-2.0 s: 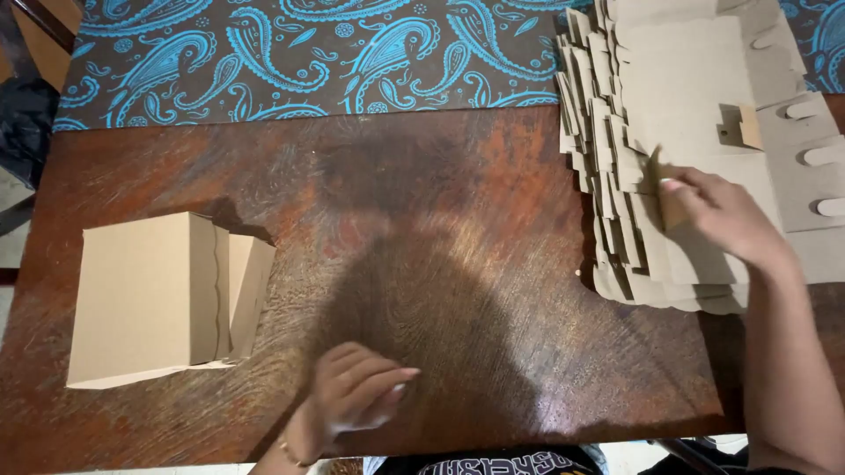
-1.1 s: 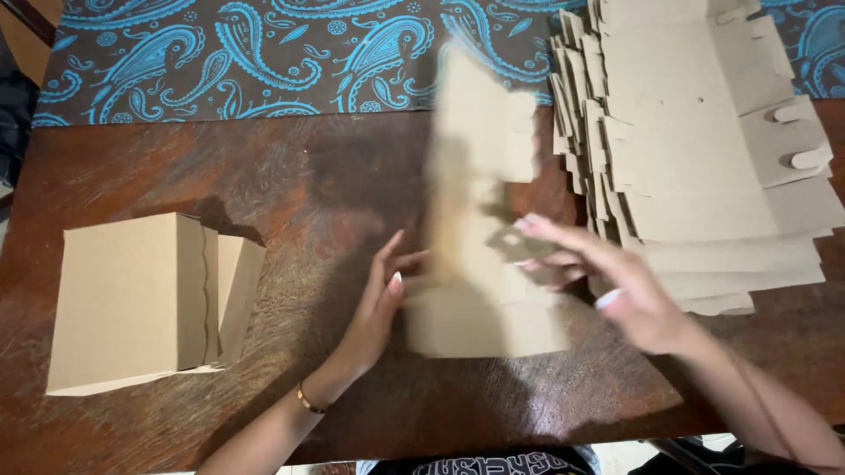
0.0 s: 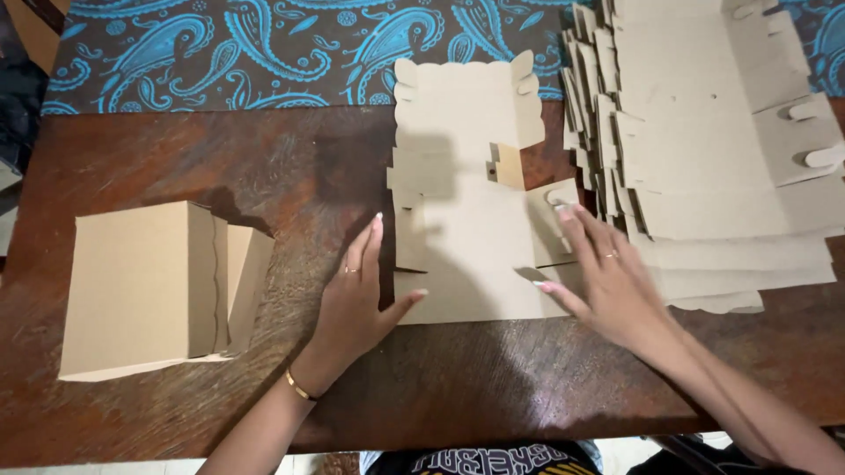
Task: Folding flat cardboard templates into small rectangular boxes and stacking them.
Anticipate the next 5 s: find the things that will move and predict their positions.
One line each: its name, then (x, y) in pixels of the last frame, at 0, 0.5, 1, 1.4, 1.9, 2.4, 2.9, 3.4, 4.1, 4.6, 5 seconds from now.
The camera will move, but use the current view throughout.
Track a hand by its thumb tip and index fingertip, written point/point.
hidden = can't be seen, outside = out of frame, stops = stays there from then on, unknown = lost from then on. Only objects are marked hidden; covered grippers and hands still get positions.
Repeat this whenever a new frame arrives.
scalloped brown cardboard box template: (469, 191) (469, 191) (469, 191) (463, 188) (464, 184) (466, 189) (476, 197) (473, 203) (473, 215) (471, 219) (476, 226)
left hand: (426, 291)/(379, 218) (436, 321)/(397, 244) (404, 287)/(397, 232) (445, 311)/(433, 252) (463, 326)/(464, 271) (457, 321)/(453, 278) (446, 298)/(438, 289) (443, 299)/(426, 257) (455, 340)/(450, 253) (458, 344)/(451, 257) (439, 301)/(450, 274)
right hand: (539, 284)/(566, 212) (554, 278)/(570, 218) (590, 290)/(566, 221) (513, 305)/(522, 236) (504, 317)/(502, 266) (518, 307)/(508, 283) (522, 288)/(527, 262) (516, 284)/(515, 253) (506, 320)/(493, 265) (506, 342)/(495, 267) (531, 305)/(520, 270)

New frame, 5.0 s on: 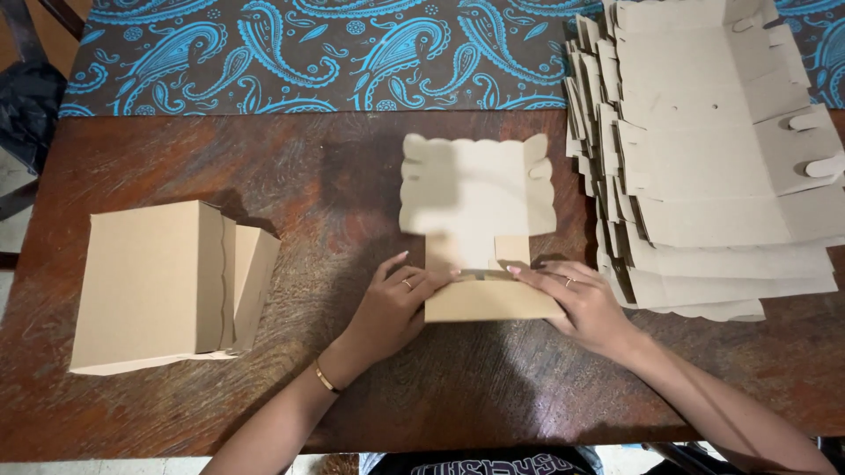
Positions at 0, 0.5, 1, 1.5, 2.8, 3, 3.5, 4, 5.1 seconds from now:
scalloped brown cardboard box template: (478, 231) (481, 239) (478, 240) (480, 249) (476, 235) (475, 234) (478, 242) (484, 251) (480, 267)
left hand: (440, 305)/(452, 278) (441, 297)/(435, 293) (447, 309)/(446, 295) (455, 318)/(442, 301) (441, 295)/(432, 304) (450, 306)/(451, 288) (442, 295)/(428, 306) (444, 294)/(430, 285) (470, 360)/(446, 256)
right hand: (532, 310)/(522, 276) (533, 299)/(540, 299) (533, 310)/(531, 304) (539, 311)/(545, 318) (533, 295)/(531, 302) (534, 297)/(526, 302) (534, 297)/(539, 306) (529, 303)/(527, 308) (519, 301)/(507, 255)

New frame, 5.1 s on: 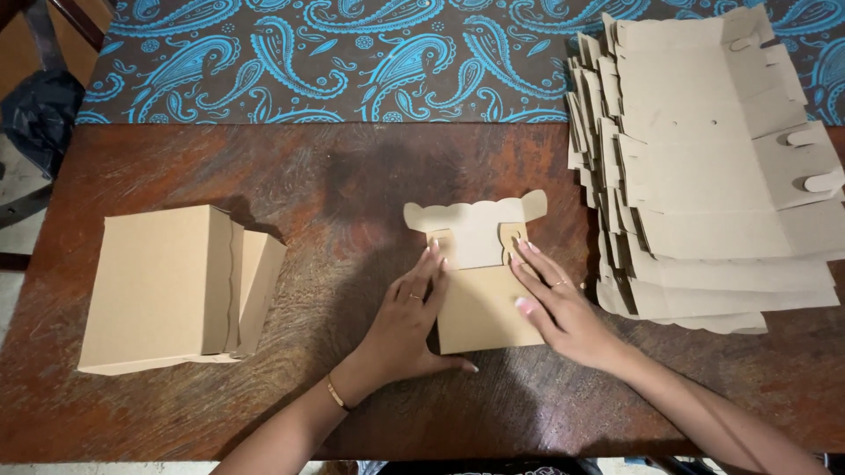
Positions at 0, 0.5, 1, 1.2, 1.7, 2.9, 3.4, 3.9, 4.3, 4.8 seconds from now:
scalloped brown cardboard box template: (483, 274) (485, 279) (490, 301) (493, 312) (515, 299) (487, 263) (481, 259) stops
left hand: (473, 367)/(451, 263) (457, 341)/(444, 277) (471, 376)/(445, 311) (470, 385)/(446, 315) (450, 319)/(449, 295) (450, 292)/(430, 294) (445, 289)/(431, 251) (447, 289)/(446, 245) (478, 332)/(478, 248) (479, 324)/(477, 248)
right hand: (522, 309)/(510, 263) (525, 339)/(508, 284) (520, 365)/(512, 314) (526, 371)/(514, 319) (587, 306)/(537, 287) (522, 291)/(550, 238) (513, 303)/(505, 260) (503, 316)/(501, 261) (501, 328)/(500, 258) (485, 329)/(492, 248)

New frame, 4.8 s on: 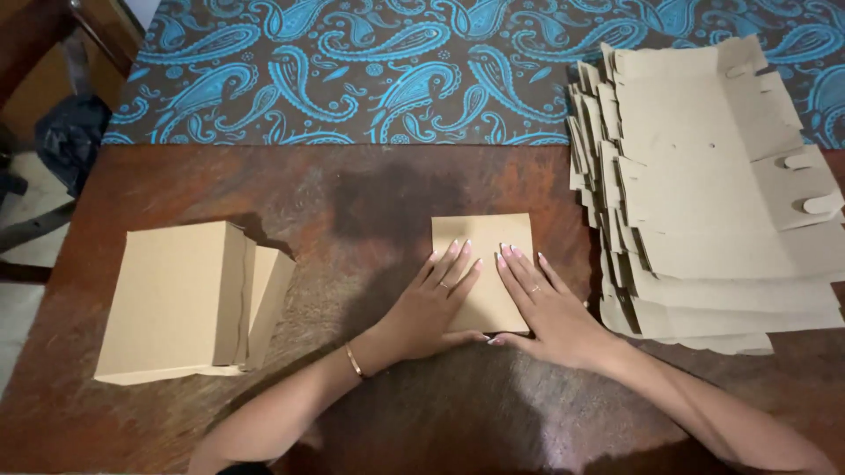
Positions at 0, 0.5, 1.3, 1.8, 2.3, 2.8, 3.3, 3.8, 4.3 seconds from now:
scalloped brown cardboard box template: (485, 273) (486, 278) (484, 271) (488, 266) (485, 262) (485, 287) (509, 147) (498, 164) (500, 163)
left hand: (485, 343)/(483, 268) (484, 341)/(482, 267) (453, 330)/(480, 275) (468, 330)/(483, 282) (462, 293)/(480, 288) (481, 268)/(481, 217) (474, 113)/(464, 44) (432, 89)/(392, 36) (518, 122)/(513, 79)
right hand: (491, 348)/(498, 267) (492, 345)/(497, 266) (505, 329)/(500, 282) (529, 300)/(512, 282) (523, 299)/(513, 287) (552, 274)/(546, 269) (527, 123)/(623, 58) (562, 122)/(629, 47) (538, 131)/(596, 87)

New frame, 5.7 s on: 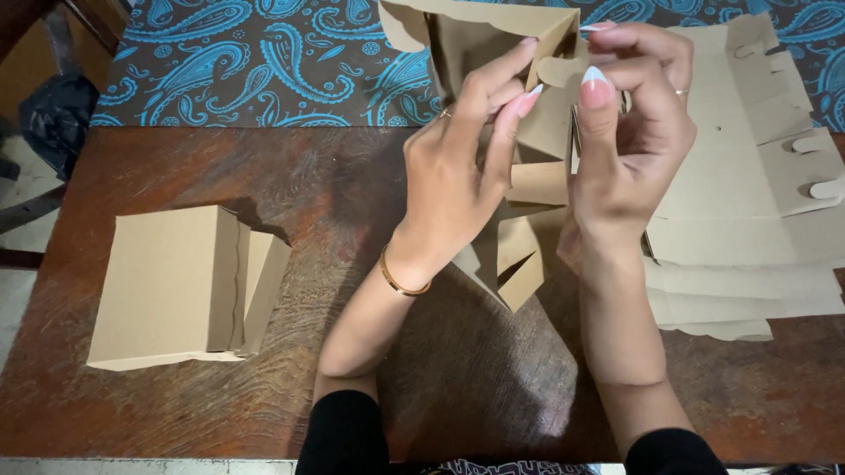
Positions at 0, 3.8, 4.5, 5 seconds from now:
scalloped brown cardboard box template: (508, 145) (558, 121) (559, 121) (521, 127)
left hand: (517, 103)/(523, 52) (278, 445)/(288, 419) (514, 132)/outside (515, 111)/(435, 15)
right hand: (596, 78)/(576, 96) (675, 26)/outside (732, 35)/outside (554, 91)/(573, 59)

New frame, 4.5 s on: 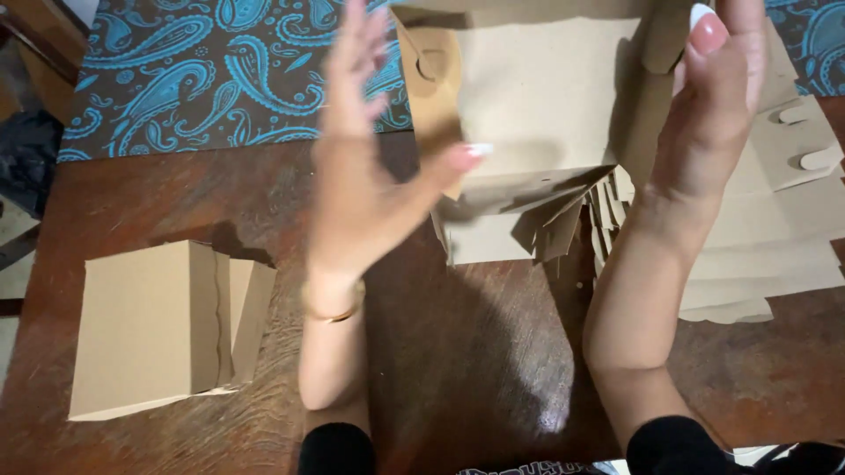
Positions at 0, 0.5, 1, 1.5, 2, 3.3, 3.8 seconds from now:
scalloped brown cardboard box template: (528, 125) (487, 137) (499, 144) (491, 152) (487, 154) (469, 151) (465, 145)
left hand: (479, 144)/(351, 6) (480, 117)/(380, 25) (496, 183)/(478, 54) (518, 160)/(449, 155) (451, 141)/(449, 112) (463, 144)/(456, 175) (465, 149)/(460, 138)
right hand: (703, 23)/outside (517, 97)/(534, 62) (600, 64)/(595, 64) (553, 85)/(562, 73) (527, 98)/(533, 88) (496, 131)/(505, 108) (488, 137)/(498, 115)

